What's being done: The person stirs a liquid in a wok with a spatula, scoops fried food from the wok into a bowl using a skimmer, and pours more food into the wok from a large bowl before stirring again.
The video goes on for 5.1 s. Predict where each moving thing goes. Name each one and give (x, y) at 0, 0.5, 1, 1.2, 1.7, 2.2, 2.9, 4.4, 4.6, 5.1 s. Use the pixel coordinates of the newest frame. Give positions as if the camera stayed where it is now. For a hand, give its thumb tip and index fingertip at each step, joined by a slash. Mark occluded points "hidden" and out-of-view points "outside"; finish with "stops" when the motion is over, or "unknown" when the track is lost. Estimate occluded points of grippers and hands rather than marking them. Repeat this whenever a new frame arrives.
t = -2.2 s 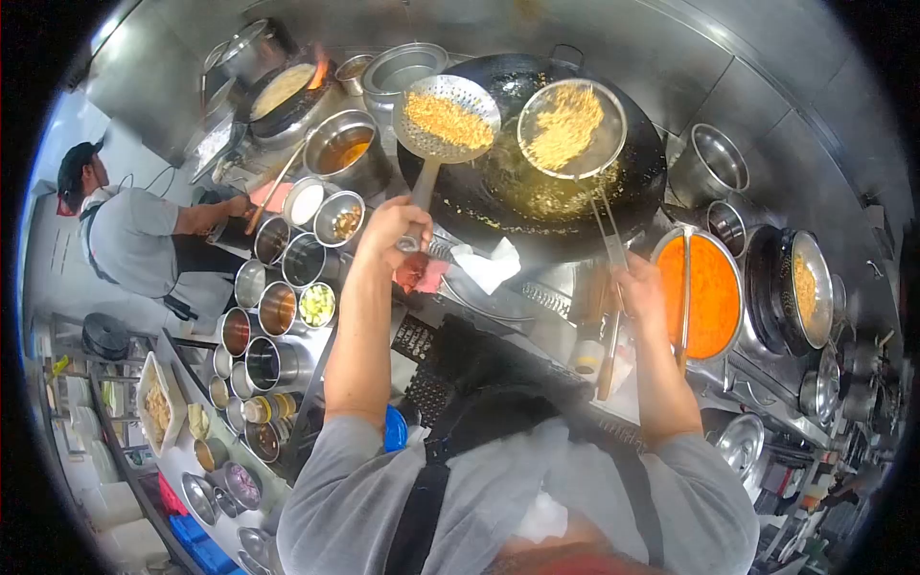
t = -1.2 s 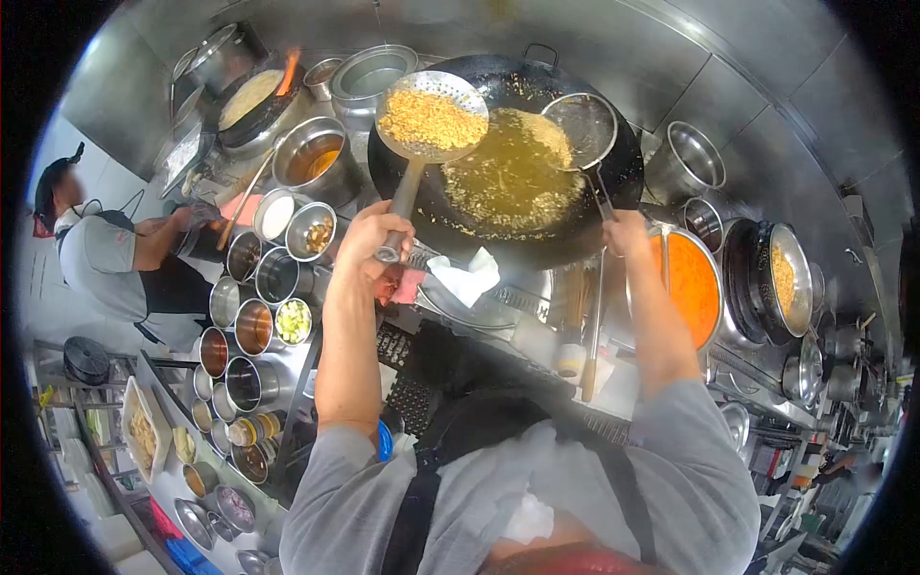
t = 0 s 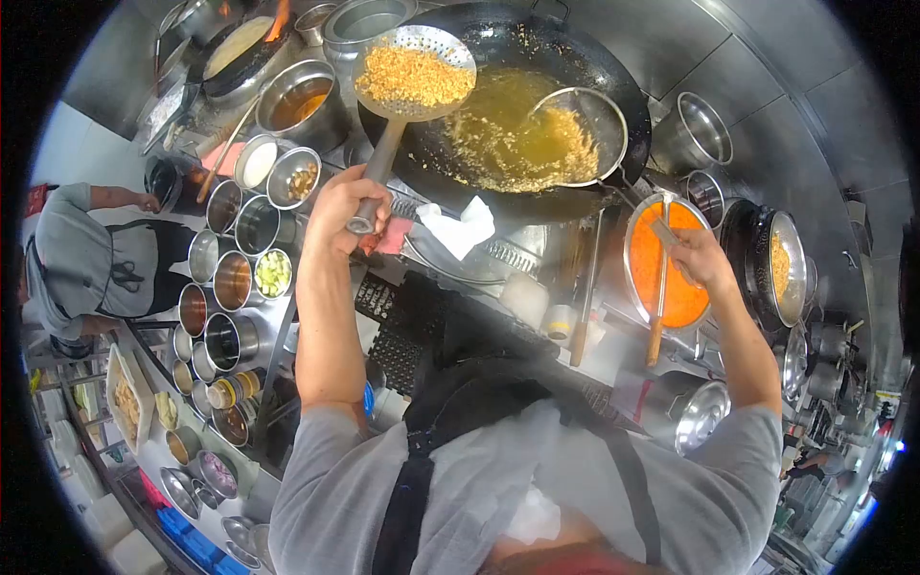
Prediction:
perforated metal skimmer: (411, 86) (414, 74) (422, 58) (419, 55) (414, 65) (418, 66) (410, 78) (414, 55) (406, 62) (409, 69)
wire mesh strainer: (579, 141) (474, 142) (482, 96) (562, 72) (557, 88) (507, 60) (600, 82) (544, 94) (612, 88) (541, 109)
left hand: (381, 183)/(384, 176) (384, 172)/(385, 161) (374, 164)/(384, 152) (368, 155)/(383, 140) (376, 155)/(385, 142) (379, 164)/(385, 157) (376, 174)/(382, 166) (369, 154)/(382, 140) (370, 156)/(383, 143) (375, 167)/(382, 157)
right hand: (671, 246)/(663, 238) (577, 252)/(569, 237) (552, 227)/(545, 215) (609, 196)/(607, 186) (597, 180)/(594, 177) (530, 134)/(531, 141) (654, 196)/(652, 186) (602, 226)/(597, 213) (640, 213)/(643, 194) (581, 205)/(577, 201)

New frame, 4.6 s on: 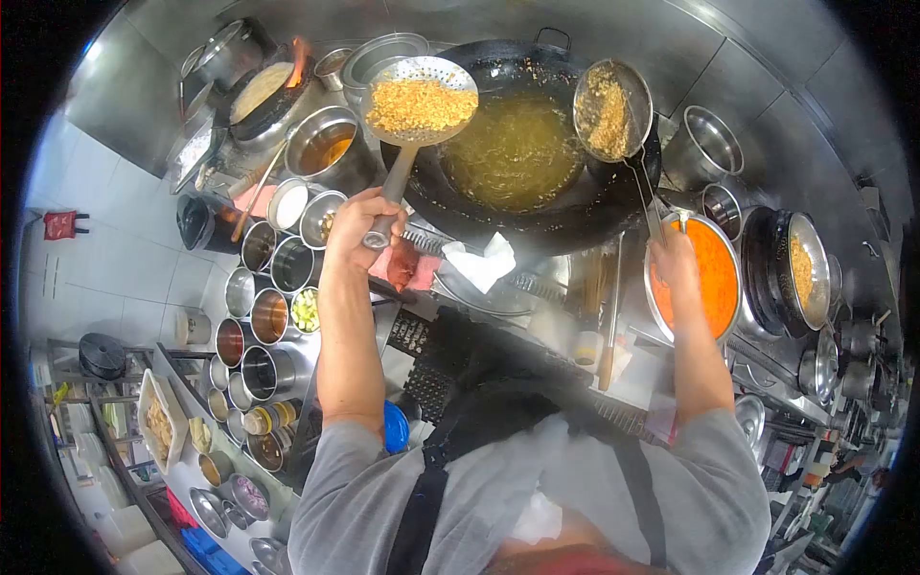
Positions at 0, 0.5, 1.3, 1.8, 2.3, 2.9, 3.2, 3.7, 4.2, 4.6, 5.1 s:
perforated metal skimmer: (418, 112) (421, 119) (500, 131) (747, 159) (828, 261) (833, 268) (831, 261) (658, 95) (374, 202) (385, 225) (388, 207)
wire mesh strainer: (614, 115) (549, 143) (604, 96) (841, 206) (852, 305) (863, 312) (857, 298) (809, 180) (729, 130) (724, 146) (729, 143)
long metal spatula with wooden handle: (684, 221) (684, 221) (684, 221) (684, 221) (684, 221) (684, 221) (684, 221) (684, 221) (684, 221) (684, 221) (691, 293)
left hand: (393, 202)/(404, 188) (399, 211)/(405, 202) (472, 208)/(470, 199) (730, 217)/(726, 208) (806, 299)/(814, 273) (803, 301)/(821, 278) (797, 302)/(813, 272) (655, 267)/(632, 207) (360, 282)/(350, 267) (347, 257)/(347, 253) (396, 336)/(390, 324)
right hand: (652, 235)/(654, 215) (596, 232)/(592, 229) (643, 234)/(639, 222) (802, 318)/(807, 300) (812, 361)/(819, 352) (819, 348)/(822, 344) (811, 341)/(815, 338) (786, 290)/(787, 279) (726, 207)/(723, 205) (730, 208)/(728, 215) (675, 349)/(688, 331)

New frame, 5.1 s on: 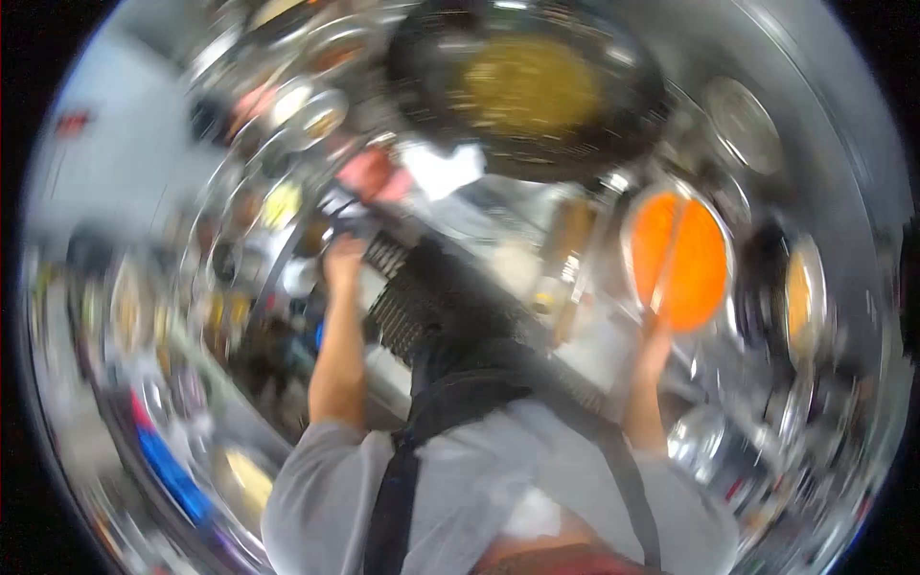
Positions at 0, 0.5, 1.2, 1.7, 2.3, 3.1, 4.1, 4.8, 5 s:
long metal spatula with wooden handle: (668, 259) (668, 232) (661, 161) (595, 158) (567, 102) (590, 83) (578, 116) (573, 116) (580, 73)
large steel mixing bowl: (241, 486) (241, 486) (221, 386) (458, 31) (504, 41) (509, 18) outside outside outside
left hand: (357, 243)/(353, 230) (313, 530)/(316, 515) (224, 476)/(218, 466) (373, 2)/(359, 3) outside outside outside outside outside
right hand: (642, 323)/(661, 308) (611, 260)/(621, 249) (628, 315)/(647, 277) (656, 293)/(668, 243) (595, 174)/(596, 160) (626, 160)/(623, 133) (605, 204)/(611, 171) (607, 217)/(613, 181) (580, 185)/(600, 158)

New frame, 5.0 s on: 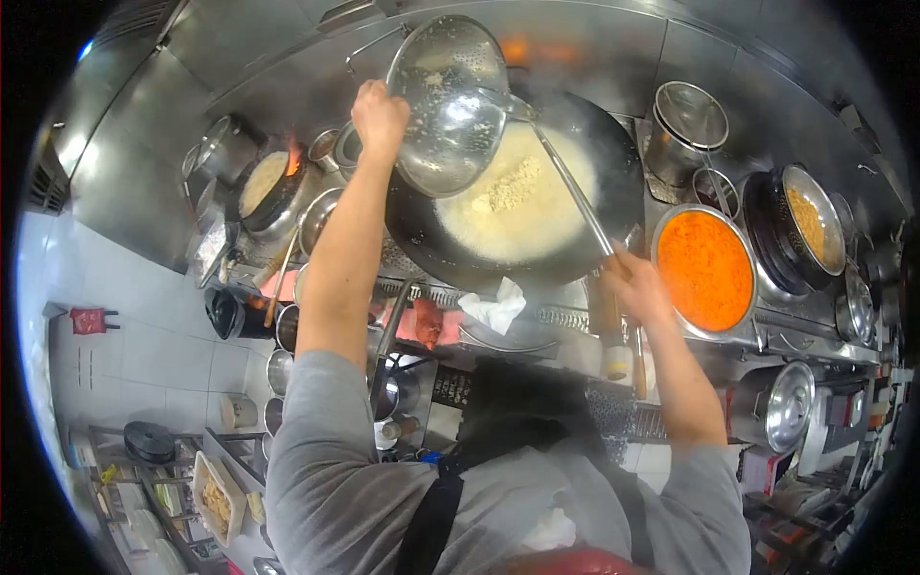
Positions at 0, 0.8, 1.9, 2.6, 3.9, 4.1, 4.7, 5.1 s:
long metal spatula with wooden handle: (566, 175) (486, 189) (588, 266) (560, 195) hidden hidden (562, 180) (637, 203)
large steel mixing bowl: (447, 105) (434, 130) (322, 249) (404, 497) outside hidden hidden hidden
left hand: (393, 95)/(387, 88) (376, 117)/(370, 112) (278, 326)/(272, 318) (410, 561)/(402, 559) outside outside (427, 547)/(421, 544) (488, 331)/(480, 315)
right hand: (611, 273)/(615, 241) (532, 262)/(523, 233) (656, 315)/(643, 284) (609, 219)/(598, 206) (628, 249)/(626, 231) (600, 318)/(596, 310) (609, 198)/(604, 192) (702, 236)/(694, 215)

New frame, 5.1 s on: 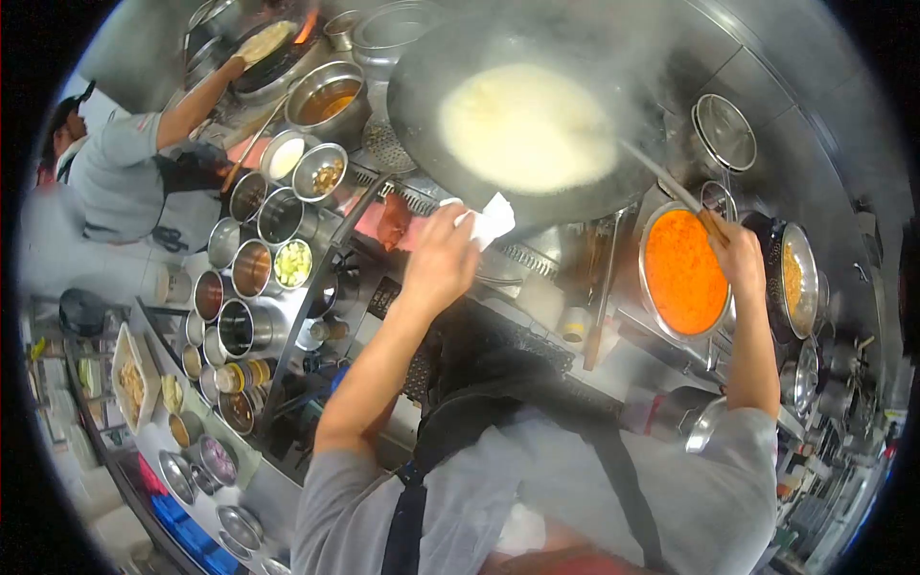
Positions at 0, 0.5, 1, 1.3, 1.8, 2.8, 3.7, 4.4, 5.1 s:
long metal spatula with wooden handle: (661, 175) (543, 169) (578, 108) (641, 153) (568, 196) (632, 171) (569, 110) (602, 208) (553, 105)
left hand: (472, 239)/(470, 218) (499, 229)/(502, 217) (437, 253)/(437, 230) (369, 313)/(370, 310) (364, 340)/(363, 345) (355, 342)/(354, 346) (354, 351)/(351, 354) (374, 329)/(374, 331) (356, 350)/(354, 353)
right hand: (712, 234)/(712, 212) (597, 247)/(594, 221) (606, 161)/(608, 148) (689, 222)/(686, 194) (620, 275)/(618, 250) (678, 241)/(681, 214) (598, 164)/(598, 154) (655, 300)/(653, 268) (577, 160)/(577, 145)

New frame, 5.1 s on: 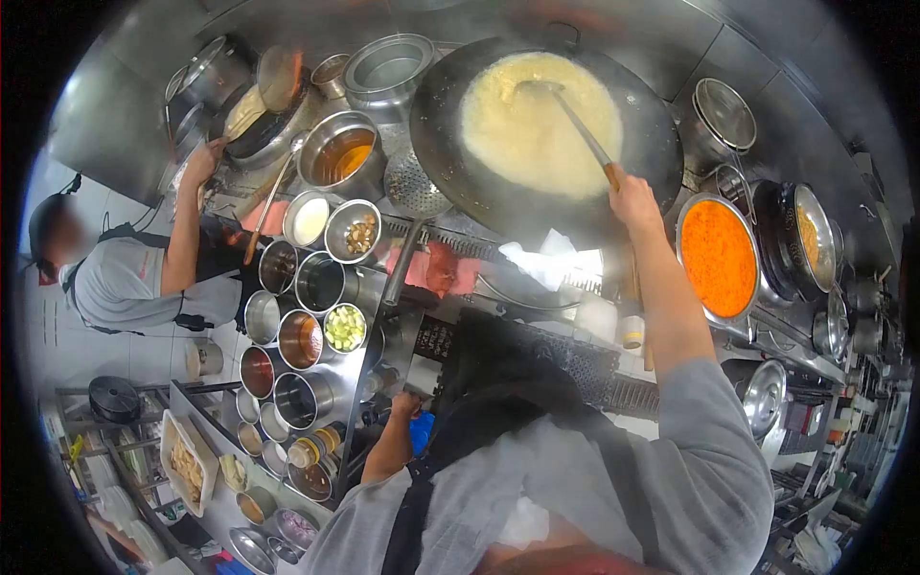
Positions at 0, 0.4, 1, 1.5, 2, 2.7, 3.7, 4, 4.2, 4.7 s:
long metal spatula with wooden handle: (584, 131) (594, 118) (555, 188) (590, 152) (685, 181) (609, 184) (674, 233) (600, 209) (582, 173) (658, 158)
left hand: (419, 396)/(416, 399) (420, 397)/(421, 399) (421, 396)/(419, 398) (423, 392)/(421, 393) (428, 395)/(424, 394) (440, 376)/(438, 380) (437, 376)/(436, 377) (434, 386)/(433, 388) (427, 388)/(423, 397) (425, 395)/(422, 401)
right hand: (616, 183)/(612, 167) (628, 177)/(631, 155) (615, 258)/(617, 233) (637, 204)/(632, 187) (739, 241)/(733, 214) (654, 239)/(650, 221) (726, 295)/(727, 273) (657, 273)/(653, 253) (625, 224)/(623, 209) (696, 205)/(696, 190)

